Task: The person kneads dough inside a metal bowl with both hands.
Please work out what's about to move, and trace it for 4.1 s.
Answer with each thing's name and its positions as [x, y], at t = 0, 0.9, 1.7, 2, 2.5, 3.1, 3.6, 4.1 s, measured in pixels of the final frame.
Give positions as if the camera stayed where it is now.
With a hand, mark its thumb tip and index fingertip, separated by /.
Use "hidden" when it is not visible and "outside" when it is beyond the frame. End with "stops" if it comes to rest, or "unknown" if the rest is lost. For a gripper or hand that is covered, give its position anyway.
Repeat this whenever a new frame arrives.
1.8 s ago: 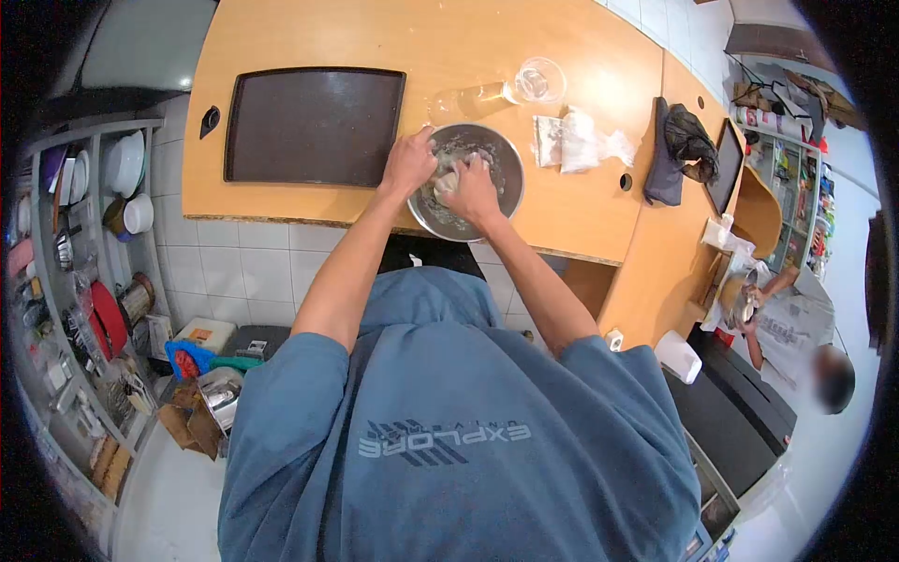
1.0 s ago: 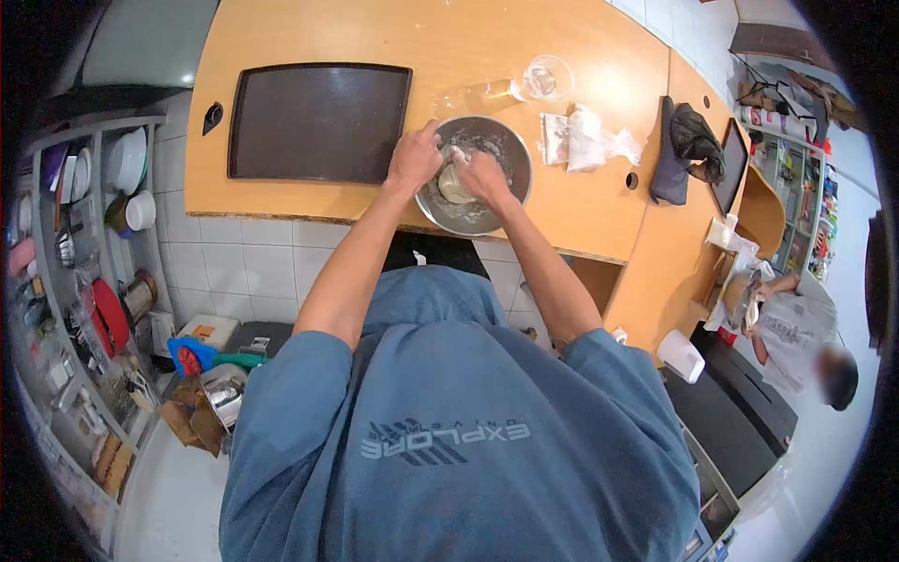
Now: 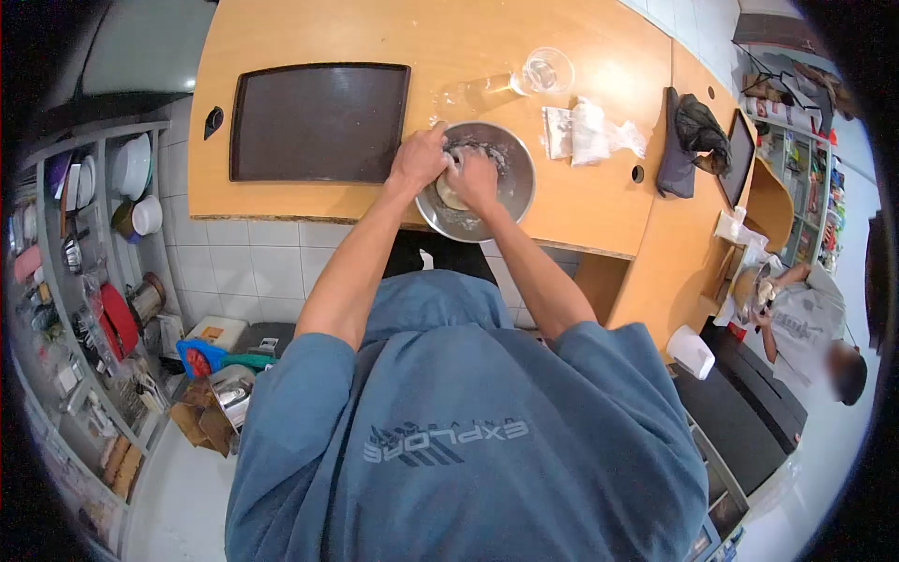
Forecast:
lump of pale dough: [452, 188] [440, 198] [474, 197] [465, 196] [460, 193] [457, 197] [458, 187] [444, 191]
right hand: [448, 160]/[455, 155] [433, 193]/[443, 182] [467, 184]/[486, 174] [461, 202]/[464, 187] [455, 170]/[463, 168] [441, 206]/[464, 186] [446, 193]/[462, 184] [436, 187]/[444, 175]

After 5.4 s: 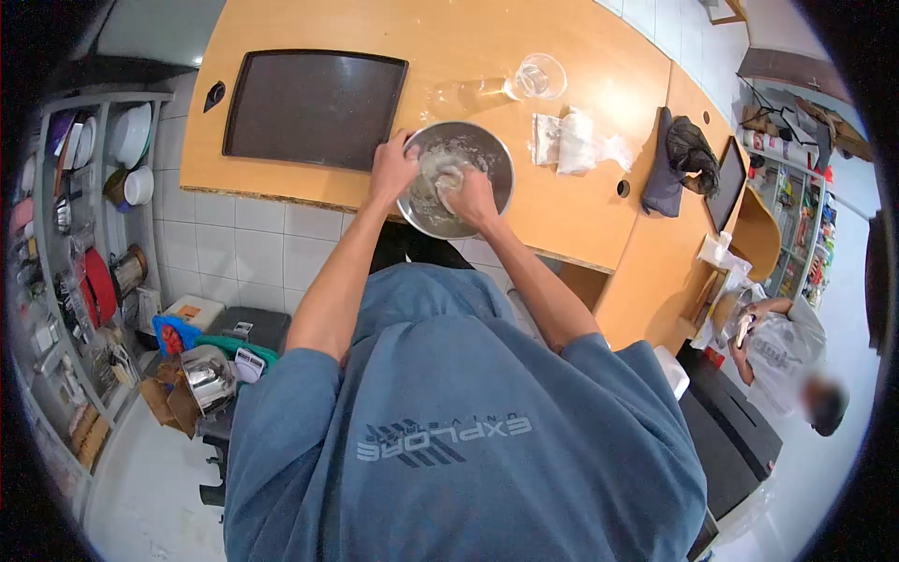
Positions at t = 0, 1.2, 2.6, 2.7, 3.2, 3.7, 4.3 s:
lump of pale dough: [448, 187] [439, 191] [439, 185] [438, 185] [428, 178] [449, 196] [438, 195]
right hand: [440, 189]/[447, 174] [440, 175]/[450, 158] [432, 198]/[444, 167] [428, 196]/[439, 165] [424, 165]/[431, 156] [435, 173]/[450, 168] [432, 177]/[439, 169]

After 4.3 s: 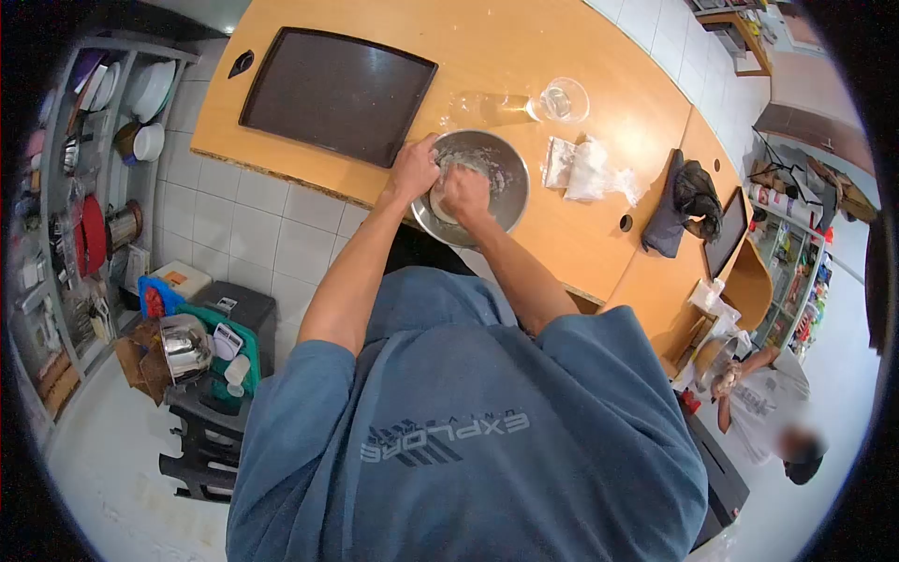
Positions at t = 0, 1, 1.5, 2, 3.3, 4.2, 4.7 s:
metal mixing bowl: [469, 188] [474, 189] [474, 187] [478, 176] [478, 167] stops
lump of pale dough: [445, 201] [442, 192] [451, 183] [450, 185] [468, 170] [453, 173] [463, 165]
right hand: [442, 183]/[450, 176] [440, 191]/[446, 176] [443, 178]/[456, 158] [444, 191]/[462, 173] [456, 167]/[470, 159] [450, 170]/[462, 158] [460, 145]/[473, 144]

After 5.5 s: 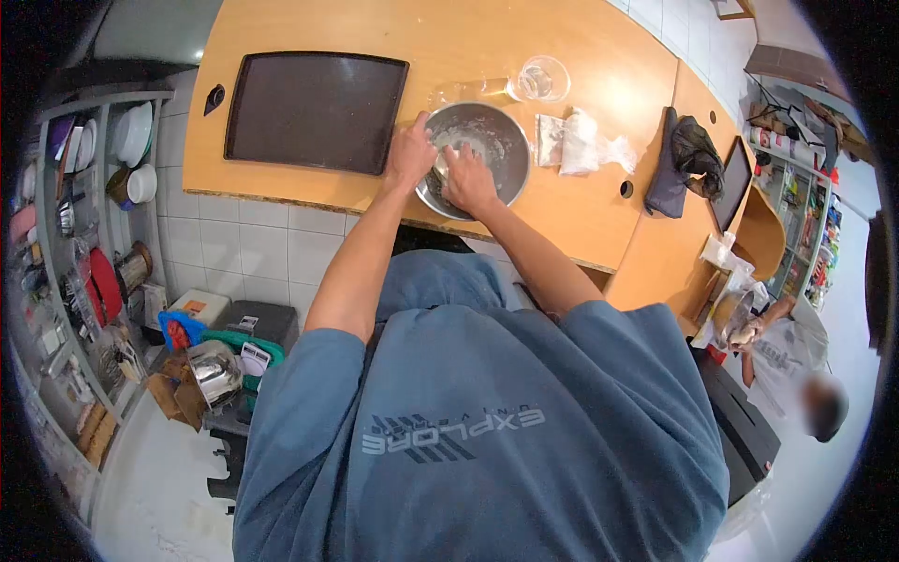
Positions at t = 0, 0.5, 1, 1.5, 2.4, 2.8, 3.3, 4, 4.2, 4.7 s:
right hand: [449, 181]/[449, 151] [447, 169]/[470, 145] [442, 165]/[450, 158] [440, 157]/[448, 145] [451, 173]/[466, 156] [443, 159]/[458, 149] [444, 149]/[460, 137] [443, 170]/[454, 148] [438, 163]/[450, 145] [443, 140]/[456, 136]

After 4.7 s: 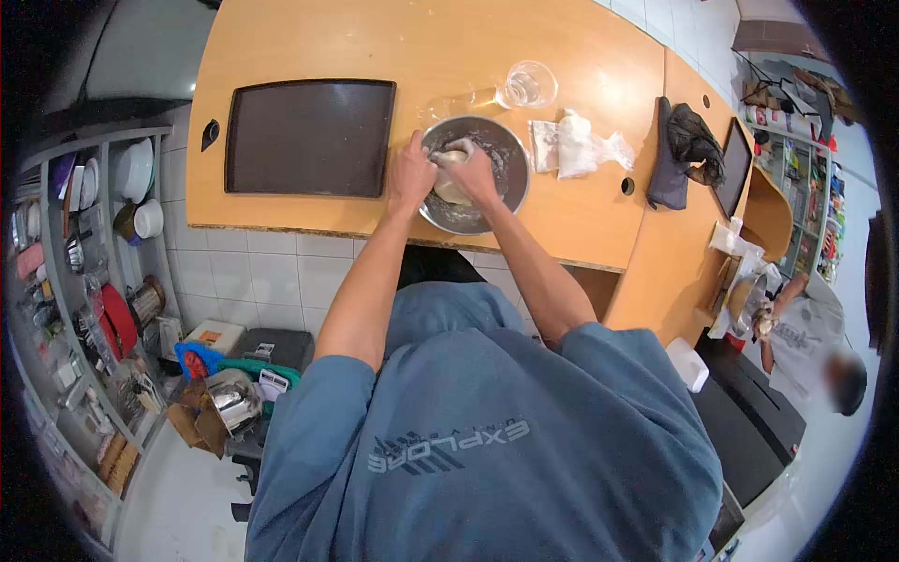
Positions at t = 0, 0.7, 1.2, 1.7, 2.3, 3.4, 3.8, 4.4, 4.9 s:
right hand: [436, 157]/[450, 151] [441, 196]/[459, 170] [442, 171]/[454, 163] [451, 188]/[467, 167] [451, 173]/[460, 161] [451, 173]/[460, 166] [443, 188]/[463, 172] [450, 167]/[468, 153] [446, 191]/[466, 169]

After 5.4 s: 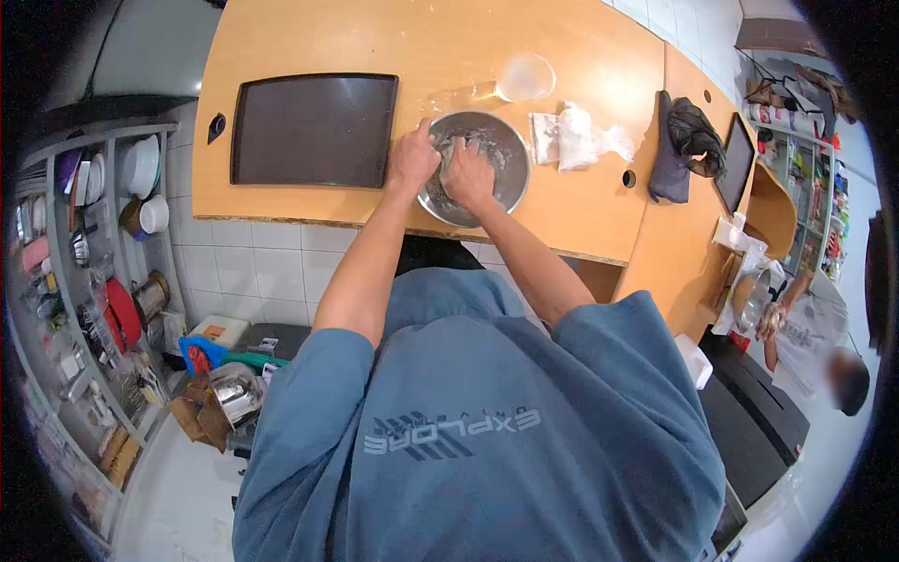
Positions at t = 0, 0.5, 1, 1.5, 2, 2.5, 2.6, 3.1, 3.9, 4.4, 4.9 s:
lump of pale dough: [448, 170] [459, 173] [448, 164] [454, 158] [443, 178] [443, 168] [449, 175] [460, 183] [453, 186] [465, 182] [447, 186]
right hand: [450, 165]/[460, 149] [452, 167]/[468, 155] [440, 169]/[451, 159] [450, 158]/[463, 142] [441, 185]/[447, 163] [436, 169]/[446, 152] [439, 160]/[450, 145] [452, 186]/[470, 165] [450, 165]/[461, 155] [459, 186]/[483, 155] [440, 192]/[456, 181]

